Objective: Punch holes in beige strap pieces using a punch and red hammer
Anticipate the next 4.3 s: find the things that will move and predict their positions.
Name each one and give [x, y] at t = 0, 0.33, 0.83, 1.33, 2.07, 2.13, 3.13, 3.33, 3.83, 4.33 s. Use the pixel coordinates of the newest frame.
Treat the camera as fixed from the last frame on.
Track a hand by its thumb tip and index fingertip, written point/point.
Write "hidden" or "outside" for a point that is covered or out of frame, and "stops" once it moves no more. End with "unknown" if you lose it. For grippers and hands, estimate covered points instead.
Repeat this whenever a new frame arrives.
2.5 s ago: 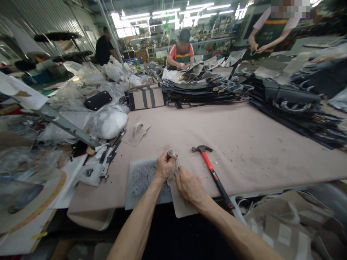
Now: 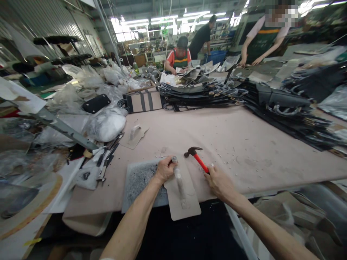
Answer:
metal hole punch: [173, 161] [159, 151] [135, 175] [142, 175] [142, 169] [142, 169] [134, 167] [151, 159] [164, 156] [164, 155]
beige panel with strap handle: [182, 190] [182, 192] [161, 178] outside hidden hidden hidden hidden hidden hidden
beige panel with strap handle: [134, 136] [134, 136] [134, 136] [134, 136] [132, 140] [130, 140] [174, 180] [174, 183] [174, 185] [175, 186]
left hand: [176, 163]/[178, 162] [167, 149]/[166, 151] [143, 171]/[143, 171] [145, 178]/[144, 174] [141, 174]/[143, 169] [141, 174]/[143, 169] [140, 167]/[138, 164] [156, 161]/[153, 158] [171, 157]/[167, 152] [170, 158]/[167, 153]
right hand: [205, 172]/[206, 170] [177, 183]/[174, 183] [175, 163]/[170, 158] outside [127, 139]/[126, 135] [129, 138]/[125, 132] [176, 182]/[165, 183] [178, 185]/[168, 188] [183, 192]/[174, 195] [196, 175]/[189, 165]

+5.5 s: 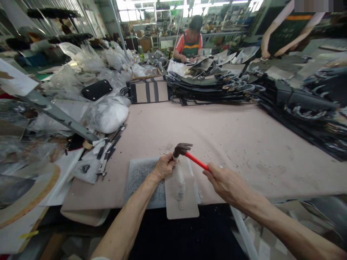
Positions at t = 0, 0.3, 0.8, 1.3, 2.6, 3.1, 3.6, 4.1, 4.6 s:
red and black claw hammer: [207, 168] [222, 156] [211, 170] [222, 174] [222, 174] [218, 175] [221, 167] [215, 176] [219, 173]
right hand: [208, 170]/[213, 176] [215, 162]/[219, 168] [209, 173]/[213, 178] [196, 180]/[186, 171] [196, 178]/[197, 169] [219, 183]/[221, 183] [213, 171]/[215, 177] [218, 173]/[221, 178] [216, 177]/[219, 182]

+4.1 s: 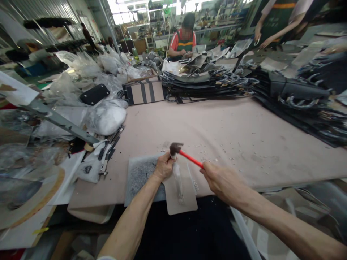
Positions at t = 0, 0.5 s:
red and black claw hammer: [201, 165] [208, 164]

